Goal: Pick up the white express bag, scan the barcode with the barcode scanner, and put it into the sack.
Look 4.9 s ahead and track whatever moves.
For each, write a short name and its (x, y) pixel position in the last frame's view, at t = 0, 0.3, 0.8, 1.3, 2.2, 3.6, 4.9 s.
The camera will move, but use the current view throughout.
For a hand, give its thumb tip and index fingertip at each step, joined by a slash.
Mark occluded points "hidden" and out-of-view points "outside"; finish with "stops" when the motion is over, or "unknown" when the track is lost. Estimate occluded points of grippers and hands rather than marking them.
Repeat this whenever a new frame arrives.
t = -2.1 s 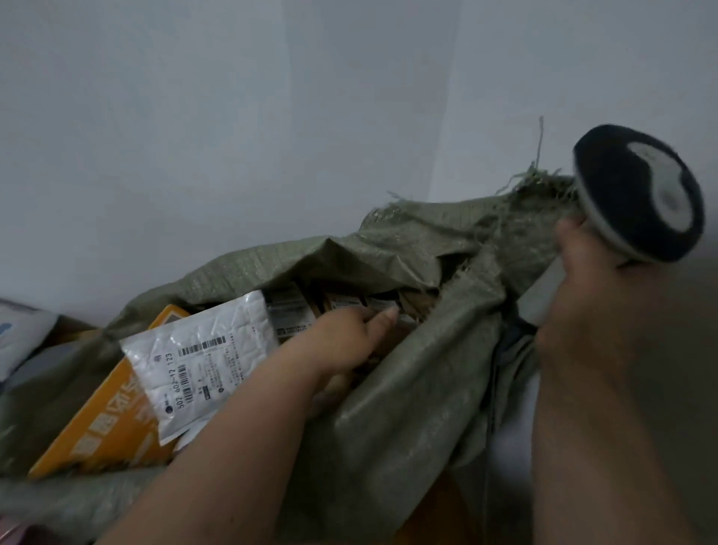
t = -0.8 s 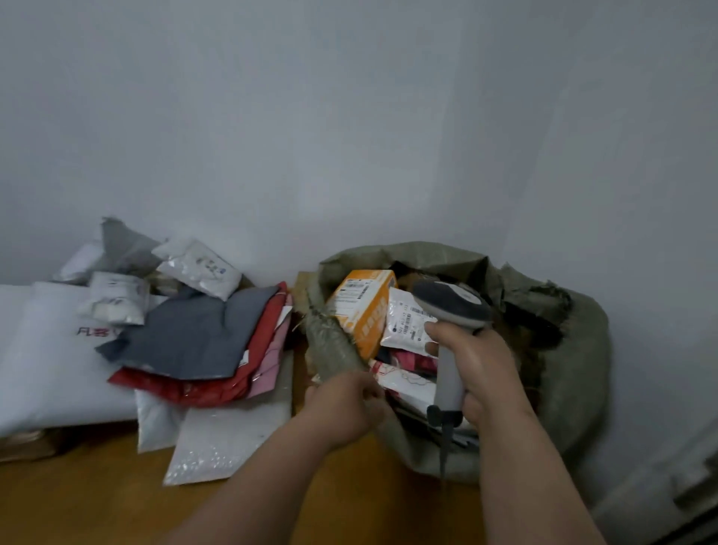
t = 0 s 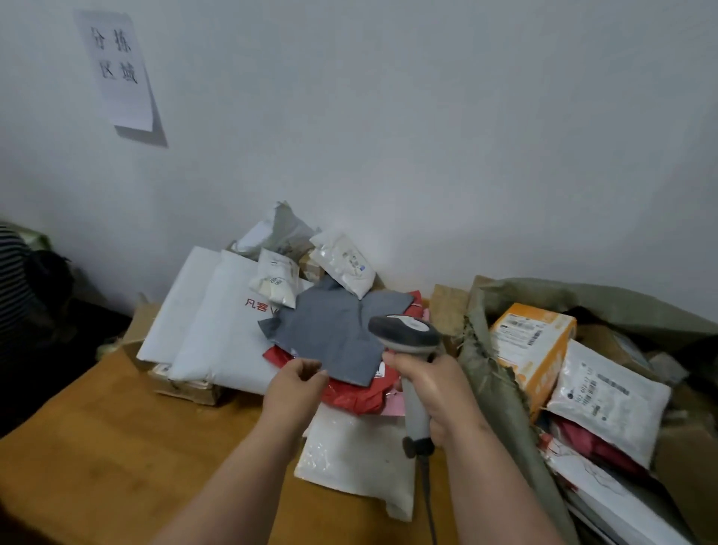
barcode scanner: (409, 360) (328, 301) (302, 296) (321, 292) (346, 304) (352, 320) outside
narrow white express bag: (276, 278) (276, 278) (275, 272) (282, 271) (304, 282) (305, 284) (693, 488)
left hand: (325, 368)/(321, 358) (265, 302)/(253, 297) (266, 278)/(262, 282) (260, 295)/(261, 288) (294, 307)/(297, 311) (299, 309)/(302, 308) (587, 390)/(611, 363)
right hand: (380, 354)/(390, 345) (309, 300)/(314, 299) (287, 294)/(292, 295) (304, 287)/(309, 286) (322, 311)/(330, 305) (324, 324)/(339, 310) (713, 419)/outside

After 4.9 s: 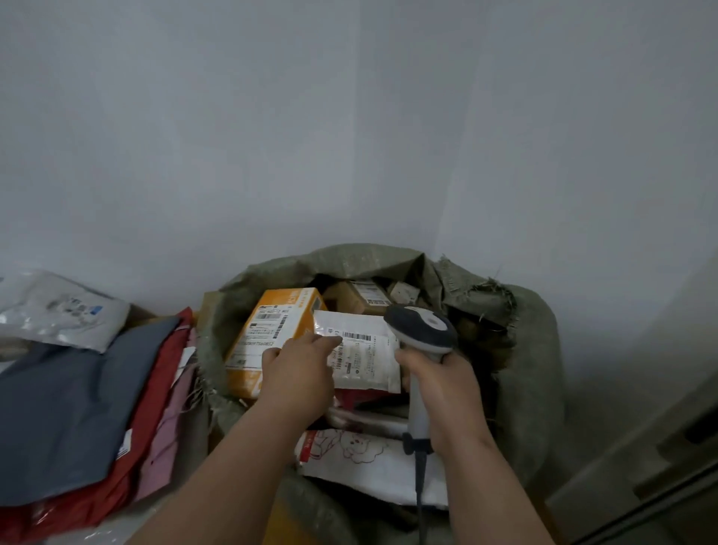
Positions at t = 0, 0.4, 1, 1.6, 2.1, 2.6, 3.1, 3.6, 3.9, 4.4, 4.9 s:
barcode scanner: (420, 354) (217, 360) outside (67, 335) (84, 340) (8, 352) outside outside outside outside outside
crinkled white express bag with blue label mark: (62, 309) (62, 309) (62, 309) (62, 309) (47, 309) outside outside outside outside outside outside
left hand: (325, 361)/(339, 324) (148, 343)/(159, 322) outside (22, 336)/(23, 338) (36, 319)/(36, 318) outside outside outside outside outside outside
right hand: (396, 350)/(403, 337) (175, 362)/(200, 342) outside (38, 338)/(49, 336) (62, 341)/(71, 338) outside outside outside outside outside outside

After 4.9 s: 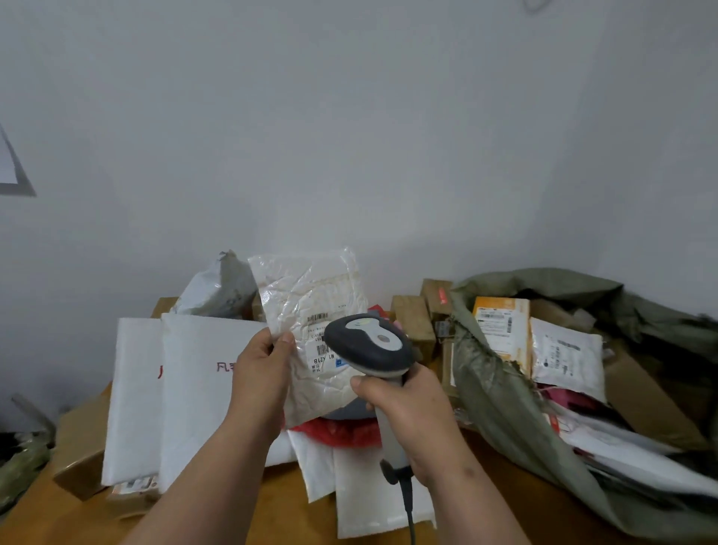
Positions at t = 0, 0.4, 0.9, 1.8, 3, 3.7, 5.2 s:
barcode scanner: (375, 369) (541, 371) outside outside (353, 352) (325, 288) (364, 303)
crinkled white express bag with blue label mark: (314, 331) (466, 308) (703, 309) (626, 436) hidden hidden hidden
left hand: (285, 331)/(297, 328) (437, 311)/(444, 325) (674, 302)/(685, 295) (616, 415)/(622, 409) (272, 378)/(280, 378) (268, 307)/(269, 304) (299, 342)/(299, 319)
right hand: (349, 382)/(355, 369) (510, 375)/(521, 357) outside outside (328, 347)/(342, 346) (309, 283)/(314, 288) (332, 295)/(357, 291)

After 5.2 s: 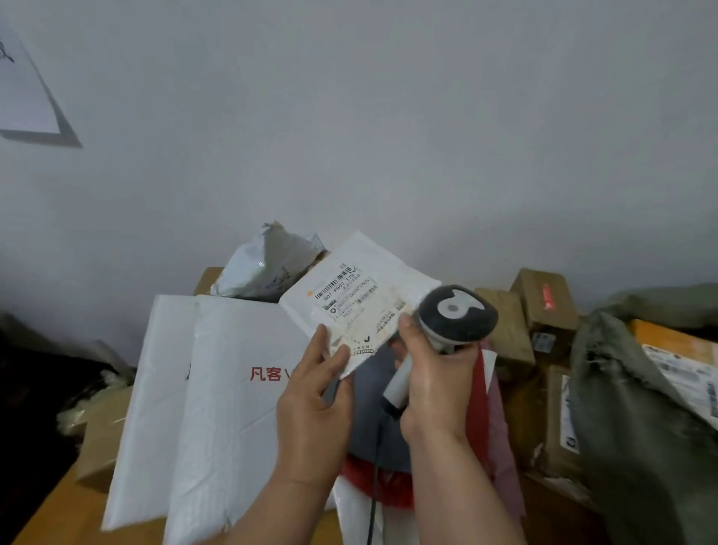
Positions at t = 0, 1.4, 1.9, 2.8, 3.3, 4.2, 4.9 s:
barcode scanner: (445, 331) outside outside outside outside outside outside
flat white express bag with orange label mark: (357, 299) (325, 428) (352, 485) outside outside outside hidden
left hand: (344, 377)/(346, 345) (273, 528)/(261, 515) outside outside/(400, 521) outside outside outside/(449, 522)
right hand: (397, 316)/(435, 306) outside outside outside outside outside outside

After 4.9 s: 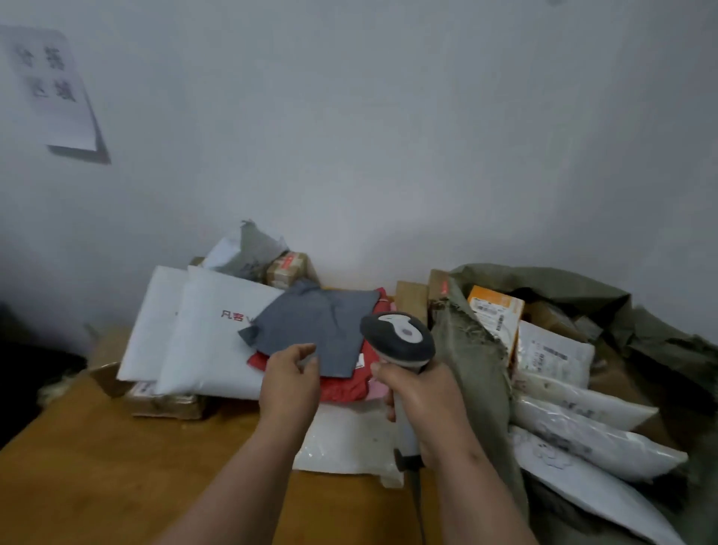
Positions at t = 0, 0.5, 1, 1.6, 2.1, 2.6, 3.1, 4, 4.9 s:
barcode scanner: (399, 362) (270, 300) (256, 256) (246, 258) (253, 260) (251, 243) (253, 266) (200, 262) (179, 273)
light gray express bag: (243, 252) (243, 252) (243, 252) (263, 267) (265, 252) (239, 254) (234, 274) (228, 270) (236, 279)
left hand: (310, 354)/(311, 340) (195, 323)/(197, 313) (200, 265)/(194, 256) (238, 250)/(217, 229) (227, 225)/(218, 221) (191, 230)/(188, 229) (191, 276)/(186, 269) (157, 277)/(152, 269) (153, 294)/(152, 281)
right hand: (372, 368)/(378, 357) (245, 301)/(253, 301) (237, 251)/(242, 256) (232, 256)/(239, 256) (240, 257)/(247, 259) (235, 243)/(233, 246) (225, 262)/(230, 274) (169, 258)/(179, 273) (149, 271)/(154, 283)

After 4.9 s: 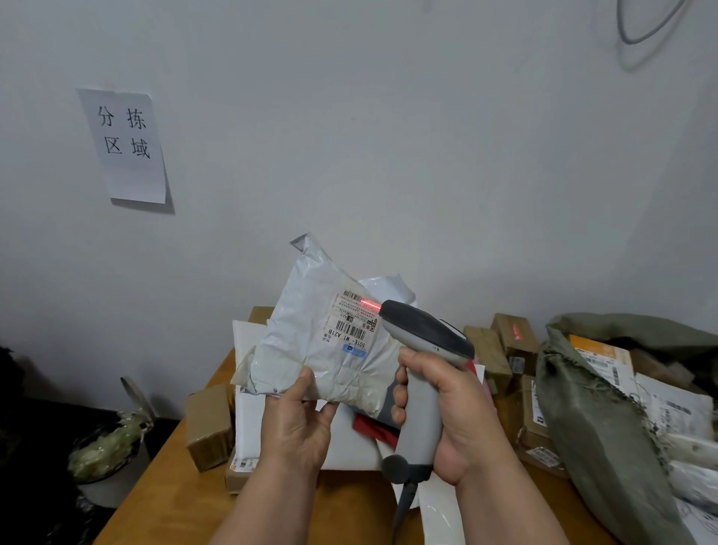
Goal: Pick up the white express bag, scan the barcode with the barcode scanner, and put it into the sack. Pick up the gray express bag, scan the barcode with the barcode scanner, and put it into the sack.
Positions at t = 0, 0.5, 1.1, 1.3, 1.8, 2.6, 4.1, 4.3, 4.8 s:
barcode scanner: (425, 362) (425, 366) (448, 377) (493, 388) outside outside outside outside outside
light gray express bag: (320, 331) (319, 336) (343, 341) (400, 343) (700, 337) outside outside outside outside
left hand: (313, 366)/(299, 351) (314, 371)/(299, 353) (332, 374)/(315, 355) (374, 372)/(355, 347) (604, 362)/(590, 342) outside/(705, 367) outside outside/(711, 368) (676, 345)/(669, 341)
right hand: (395, 360)/(391, 371) (394, 364)/(393, 371) (413, 373)/(412, 377) (461, 381)/(457, 377) (711, 411)/(714, 418) outside outside outside outside

